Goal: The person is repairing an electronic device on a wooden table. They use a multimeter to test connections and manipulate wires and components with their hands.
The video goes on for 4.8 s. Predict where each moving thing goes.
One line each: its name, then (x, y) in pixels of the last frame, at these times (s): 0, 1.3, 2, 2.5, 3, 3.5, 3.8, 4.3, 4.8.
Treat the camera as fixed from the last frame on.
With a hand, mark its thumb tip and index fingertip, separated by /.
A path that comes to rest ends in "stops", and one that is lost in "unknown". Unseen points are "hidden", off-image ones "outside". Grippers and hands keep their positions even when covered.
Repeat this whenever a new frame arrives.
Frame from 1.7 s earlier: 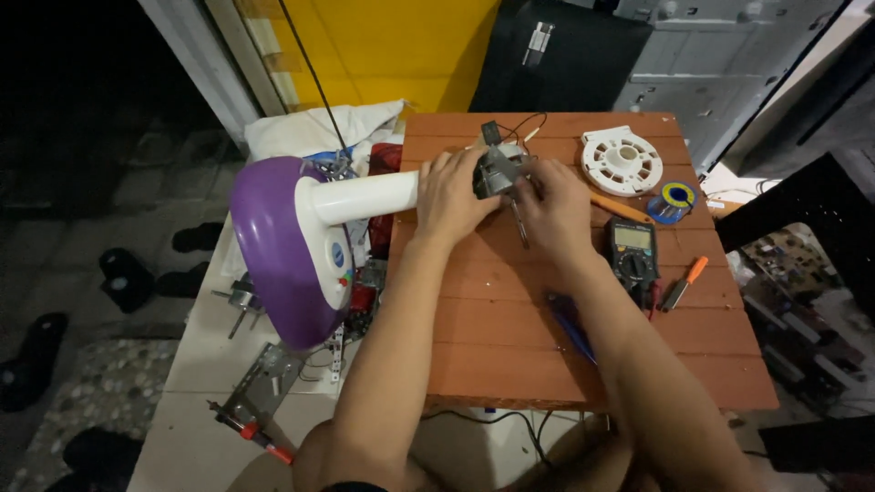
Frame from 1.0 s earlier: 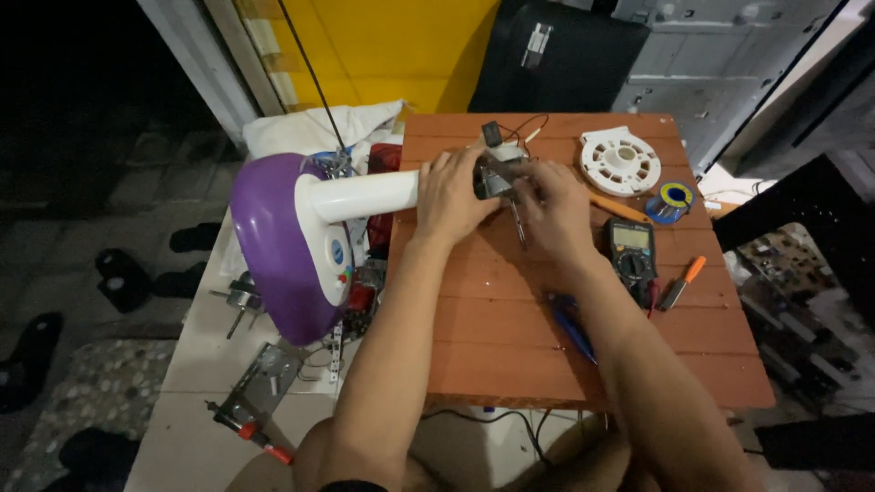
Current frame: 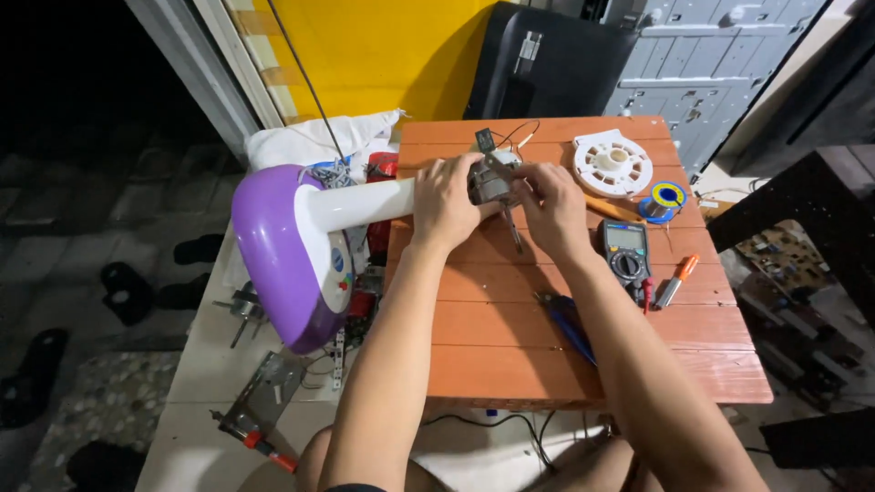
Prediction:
flat gray metal blade: (502, 171) (536, 177) (532, 221) (532, 225) (528, 226) (530, 226) (533, 224) (526, 222) (524, 222)
right hand: (516, 182)/(517, 174) (540, 182)/(546, 171) (535, 200)/(536, 193) (531, 202)/(534, 196) (527, 203)/(531, 195) (528, 199)/(534, 191) (534, 200)/(541, 193) (526, 197)/(534, 189) (524, 198)/(528, 188)

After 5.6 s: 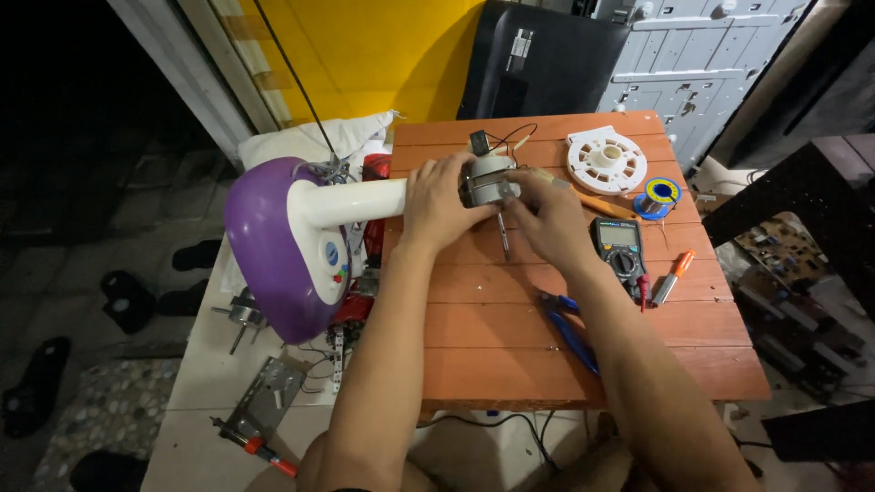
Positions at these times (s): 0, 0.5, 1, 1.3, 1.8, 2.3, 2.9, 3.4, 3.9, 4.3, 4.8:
right hand: (510, 202)/(504, 178) (524, 198)/(515, 178) (507, 203)/(497, 180) (502, 199)/(491, 178) (523, 191)/(511, 172) (505, 193)/(481, 176) (514, 182)/(500, 165) (513, 188)/(495, 175) (507, 190)/(495, 181) stops

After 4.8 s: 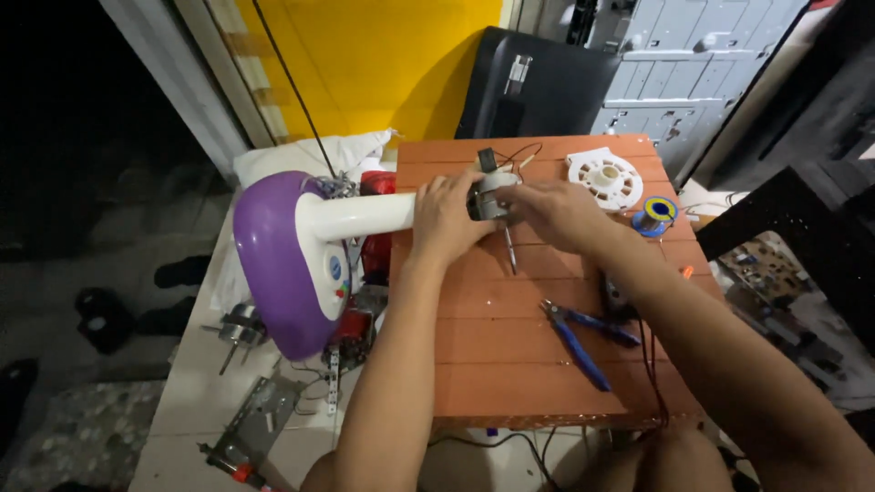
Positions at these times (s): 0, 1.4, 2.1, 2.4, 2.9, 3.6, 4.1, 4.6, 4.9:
flat gray metal blade: hidden hidden hidden hidden hidden (538, 190) (519, 201) (535, 206) (545, 209)
right hand: (512, 206)/(499, 199) (517, 201)/(507, 195) (519, 192)/(504, 177) (524, 196)/(512, 186) (516, 195)/(508, 192) (538, 191)/(535, 158) (522, 206)/(523, 201) (525, 198)/(530, 193) (548, 205)/(549, 183)

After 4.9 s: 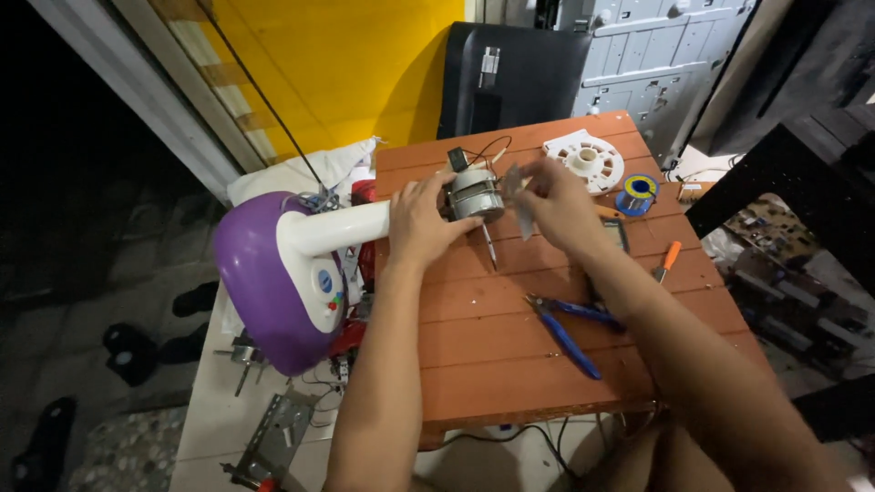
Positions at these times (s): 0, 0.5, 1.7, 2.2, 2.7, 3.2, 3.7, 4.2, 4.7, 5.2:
flat gray metal blade: (520, 202) (509, 236) (501, 215) (499, 216) (501, 215) (502, 229) (511, 219) (509, 219) (492, 215) (497, 209)
left hand: (480, 225)/(454, 178) (486, 218)/(454, 176) (489, 224)/(453, 179) (487, 222)/(454, 179) (487, 222)/(453, 179) (489, 220)/(453, 179) (505, 205)/(451, 179) (483, 226)/(453, 180) stops
right hand: (522, 198)/(521, 176) (501, 207)/(506, 205) (501, 213)/(507, 204) (500, 213)/(506, 206) (507, 211)/(513, 205) (500, 208)/(508, 201) (511, 194)/(521, 190) (508, 197)/(511, 190) (491, 215)/(496, 205) (496, 209)/(503, 201)

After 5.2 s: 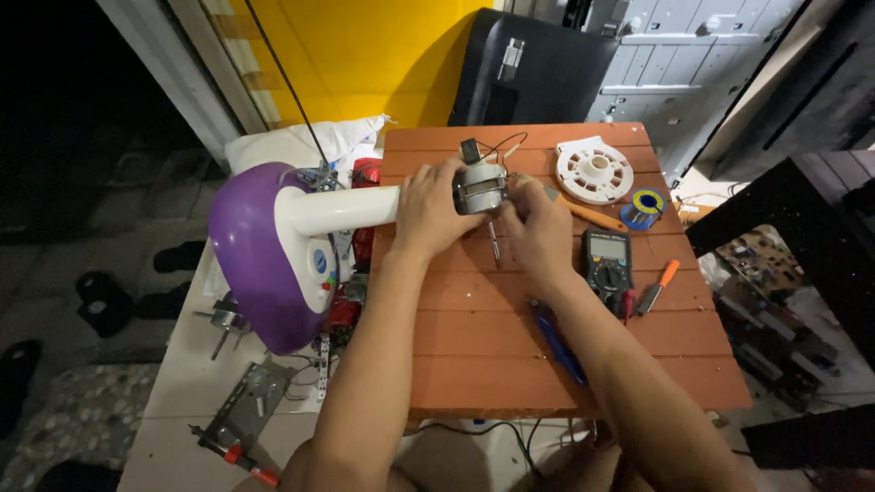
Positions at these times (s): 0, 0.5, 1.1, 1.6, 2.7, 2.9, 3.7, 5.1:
flat gray metal blade: (505, 205) (520, 210) (539, 201) (540, 200) (532, 200) (527, 200) (534, 194) (489, 196)
left hand: (484, 216)/(466, 171) (491, 219)/(466, 170) (502, 197)/(464, 171) (477, 177)/(465, 167) (478, 177)/(464, 166) (474, 178)/(459, 165) (495, 188)/(464, 167) (478, 213)/(472, 167)
right hand: (504, 204)/(512, 197) (522, 191)/(524, 186) (551, 178)/(554, 172) (553, 179)/(557, 172) (542, 189)/(552, 171) (532, 191)/(545, 169) (532, 189)/(543, 167) (500, 194)/(506, 196)

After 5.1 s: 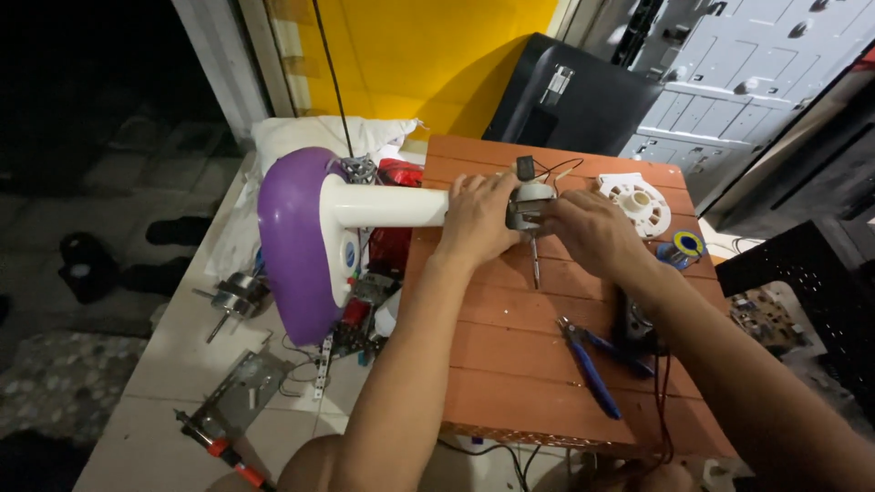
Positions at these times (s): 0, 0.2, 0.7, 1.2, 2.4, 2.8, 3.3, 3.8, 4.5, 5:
flat gray metal blade: (533, 217) (531, 203) (538, 203) (534, 207) (595, 228) (538, 205) stops
left hand: (518, 232)/(520, 186) (521, 231)/(518, 185) (520, 235)/(516, 186) (519, 234)/(517, 188) (547, 231)/(520, 187) (530, 239)/(522, 186) (527, 236)/(524, 189) (525, 236)/(519, 189) stops
right hand: (546, 217)/(551, 219) (544, 203)/(553, 207) (547, 208)/(554, 210) (545, 216)/(544, 215) (593, 219)/(595, 198) (553, 214)/(556, 220) (555, 218)/(554, 225) (553, 213)/(554, 217) stops

